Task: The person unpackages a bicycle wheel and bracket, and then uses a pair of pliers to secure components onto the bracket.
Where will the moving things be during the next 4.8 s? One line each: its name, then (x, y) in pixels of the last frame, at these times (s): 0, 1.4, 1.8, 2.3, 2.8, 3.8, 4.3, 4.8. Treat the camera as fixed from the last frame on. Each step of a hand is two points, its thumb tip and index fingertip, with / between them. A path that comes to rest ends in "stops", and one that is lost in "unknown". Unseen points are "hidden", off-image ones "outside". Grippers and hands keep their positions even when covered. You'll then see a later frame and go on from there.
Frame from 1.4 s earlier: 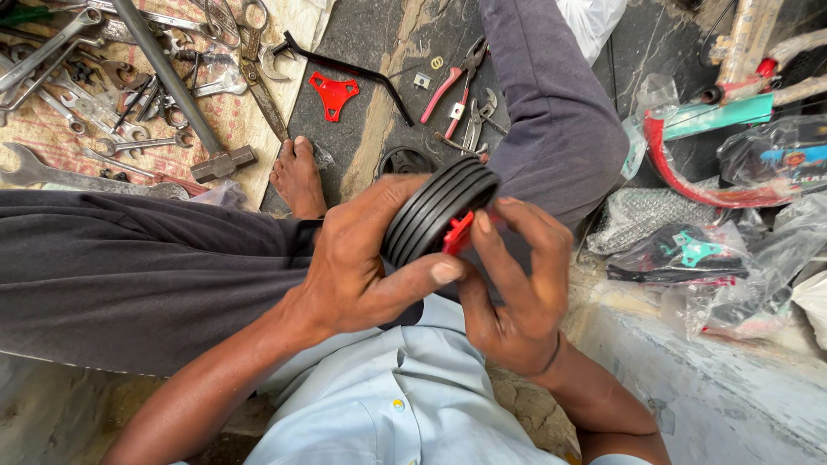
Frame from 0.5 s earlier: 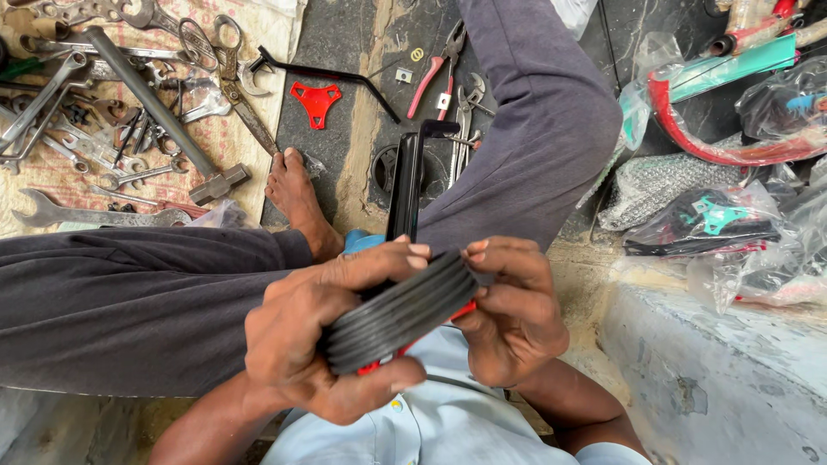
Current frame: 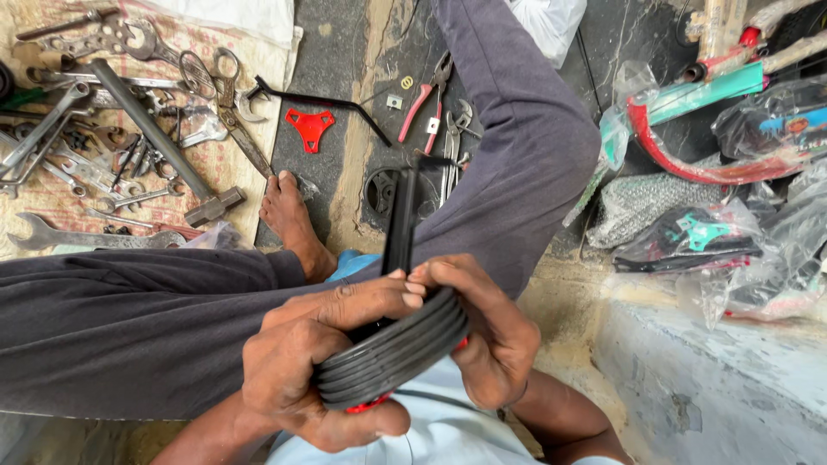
black training wheel with attached bracket: (390, 349) (382, 299) (361, 272) (376, 264) (353, 241) (379, 258) (364, 101) (235, 135)
red three-pronged hub cap: (371, 403) hidden hidden (374, 288) (375, 261) (367, 145) (363, 98) hidden
left hand: (402, 433)/(342, 350) (428, 332)/(367, 289) (367, 300)/(349, 261) (429, 291)/(374, 247) (337, 256)/(327, 231) (389, 273)/(341, 248) (400, 181)/(378, 156) unknown
right hand: (468, 353)/(441, 264) (390, 315)/(403, 251) (379, 310)/(379, 246) (414, 274)/(395, 230) (393, 260)/(386, 210) (389, 292)/(388, 208) (413, 233)/(412, 243) (421, 155)/(426, 151)

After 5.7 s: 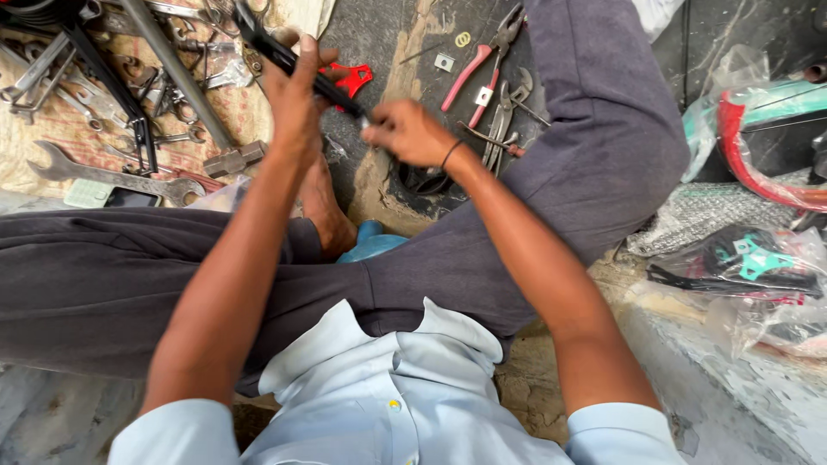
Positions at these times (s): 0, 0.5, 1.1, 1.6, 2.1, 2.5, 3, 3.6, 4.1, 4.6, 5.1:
black spoked training wheel: (424, 174) (426, 168) (431, 154) (298, 101) (291, 71) (294, 69) (322, 123) (293, 153) (173, 60) (274, 60) (298, 108)
black bent metal bracket: (304, 71) (277, 223) (302, 238) (150, 363) (171, 269) (197, 274) (204, 370) (137, 430) (160, 298) (186, 255) (165, 368)
small brass washers: (463, 40) (463, 40) (463, 40) hidden hidden hidden (347, 120) (267, 83) (196, 49) (290, 59) (326, 99)
left hand: (318, 51)/(298, 49) (283, 124)/(264, 83) (388, 196)/(386, 137) (323, 167)/(307, 99) (302, 145)/(321, 93) (313, 138)/(327, 91) (379, 182)/(352, 130) (368, 198)/(348, 144) (255, 115)/(254, 93) (335, 118)/(304, 87) (309, 164)/(327, 111)
right hand: (372, 123)/(388, 127) (424, 195)/(399, 135) (442, 208)/(467, 65) (464, 51)/(471, 45) (469, 51)/(472, 38) (467, 51)/(470, 44) (352, 120)/(355, 99) (334, 146)/(318, 127) (458, 49)/(461, 39) (441, 12)/(457, 12) (411, 33)/(406, 21)

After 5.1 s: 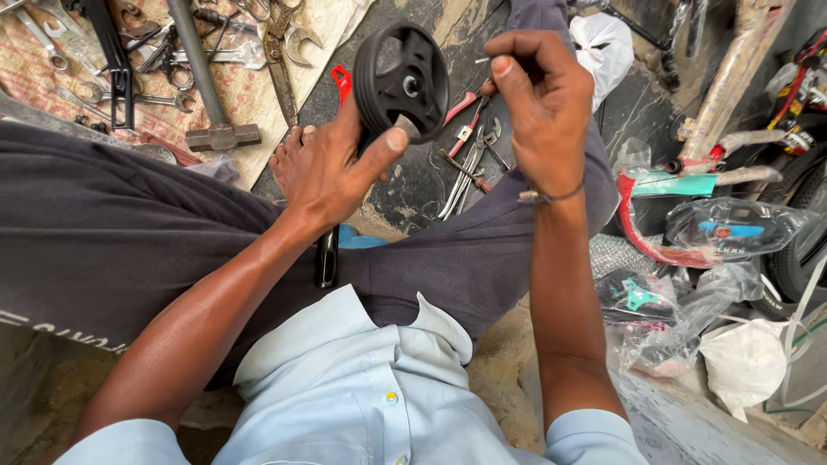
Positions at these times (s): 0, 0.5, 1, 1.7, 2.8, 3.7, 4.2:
black spoked training wheel: (402, 84) (413, 111) (410, 112) (398, 80) (394, 92) (406, 120) (400, 121)
black bent metal bracket: (327, 256) (310, 278) (301, 281) (296, 272) hidden (310, 119) (314, 117)
pink-handled pliers: (473, 101) (473, 101) (473, 101) (473, 101) (503, 211) (480, 230) (480, 233)
small brass washers: (411, 87) (425, 111) (424, 113) (411, 83) hidden hidden hidden
thin metal cotter pin: (483, 61) (446, 110) hidden hidden hidden hidden hidden
left hand: (397, 133)/(382, 102) (397, 152)/(388, 127) (385, 141)/(395, 131) (392, 113)/(386, 96) (389, 107)/(376, 80) (398, 139)/(393, 102) (399, 140)/(388, 107)
right hand: (498, 57)/(491, 47) (459, 99)/(452, 87) (442, 104)/(442, 86) (496, 35)/(499, 34) (500, 279)/(502, 268) (477, 296)/(457, 280) (475, 304)/(455, 287)

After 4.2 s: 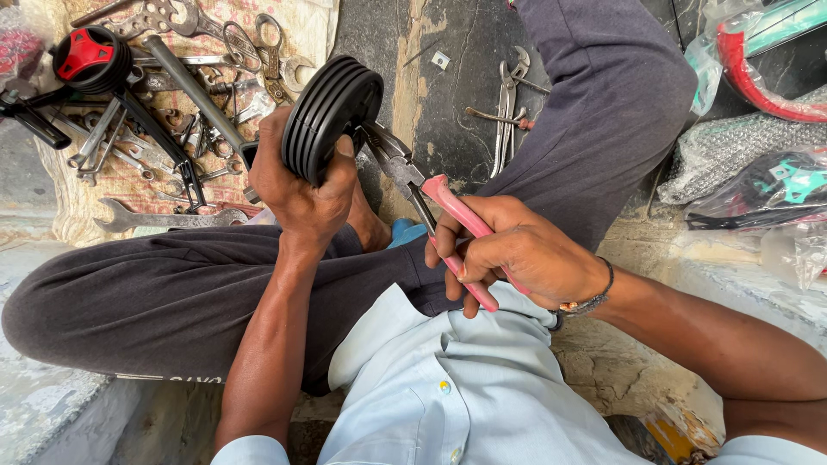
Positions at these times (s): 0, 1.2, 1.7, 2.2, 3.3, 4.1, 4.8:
black spoked training wheel: (332, 119) (326, 119) (351, 131) (310, 106) (344, 121) (349, 129) (233, 78)
black bent metal bracket: (249, 158) hidden (255, 152) hidden hidden hidden (305, 177)
pink-handled pliers: (426, 198) (428, 215) (445, 201) (483, 199) (406, 214) (412, 213) (428, 69)
left hand: (340, 137)/(315, 113) (338, 142)/(308, 118) (356, 152)/(325, 117) (302, 115)/(300, 90) (338, 159)/(340, 127) (351, 160)/(334, 115) (182, 85)/(218, 63)
right hand: (472, 269)/(448, 257) (466, 293)/(430, 265) (475, 271)/(465, 266) (466, 239)/(459, 221) (495, 283)/(419, 266) (490, 272)/(428, 263) (366, 111)/(368, 94)

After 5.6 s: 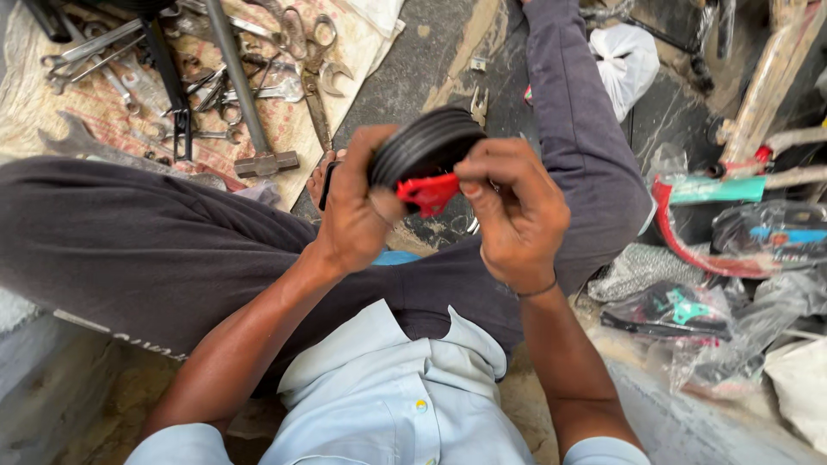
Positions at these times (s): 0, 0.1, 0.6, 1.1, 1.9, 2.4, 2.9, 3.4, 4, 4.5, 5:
black spoked training wheel: (426, 150) (427, 170) (433, 210) (439, 259) (432, 247) (421, 213) (427, 242) (431, 230) (436, 229) (427, 207) (307, 143)
black bent metal bracket: (328, 185) (324, 184) (405, 160) (420, 180) (426, 177) (427, 175) (427, 172) hidden hidden hidden hidden
red three-pronged hub cap: (428, 192) (426, 205) (449, 237) (474, 289) (476, 259) (477, 245) (515, 261) (517, 258) (519, 255) (472, 248) (254, 125)
left hand: (404, 201)/(406, 136) (439, 232)/(409, 153) (447, 255)/(425, 176) (454, 324)/(439, 249) (470, 276)/(438, 227) (445, 235)/(420, 217) (479, 293)/(428, 240) (477, 255)/(434, 219) (469, 255)/(438, 224) (455, 219)/(425, 180) unknown
right hand: (466, 176)/(467, 168) (463, 190)/(469, 183) (487, 226)/(511, 195) (514, 278)/(494, 205) (463, 259)/(468, 210) (468, 243)/(478, 192) (457, 273)/(474, 210) (471, 252)/(490, 200) (457, 261)/(473, 196) (460, 225)/(471, 173) (501, 169)/(505, 159)

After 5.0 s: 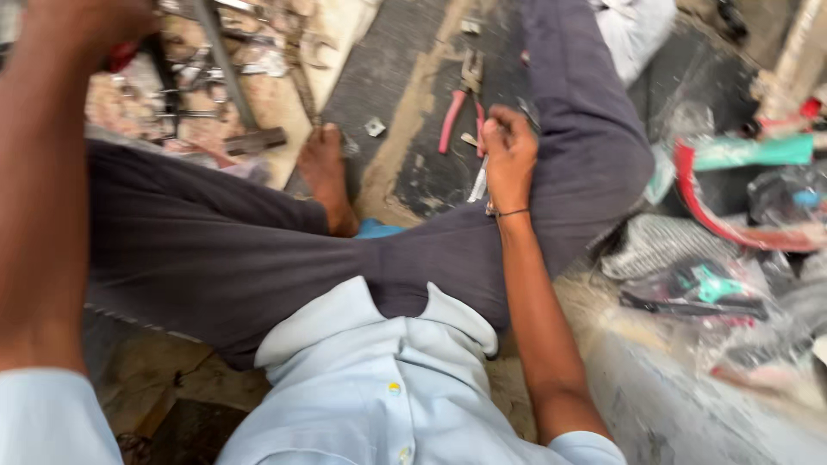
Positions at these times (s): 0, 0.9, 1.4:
black spoked training wheel: (258, 122) outside outside
red three-pronged hub cap: (140, 102) outside outside
square metal clip: (375, 127) (356, 63) hidden
right hand: (485, 128)/(490, 116) (443, 26)/(441, 6) (392, 100)/(399, 71)

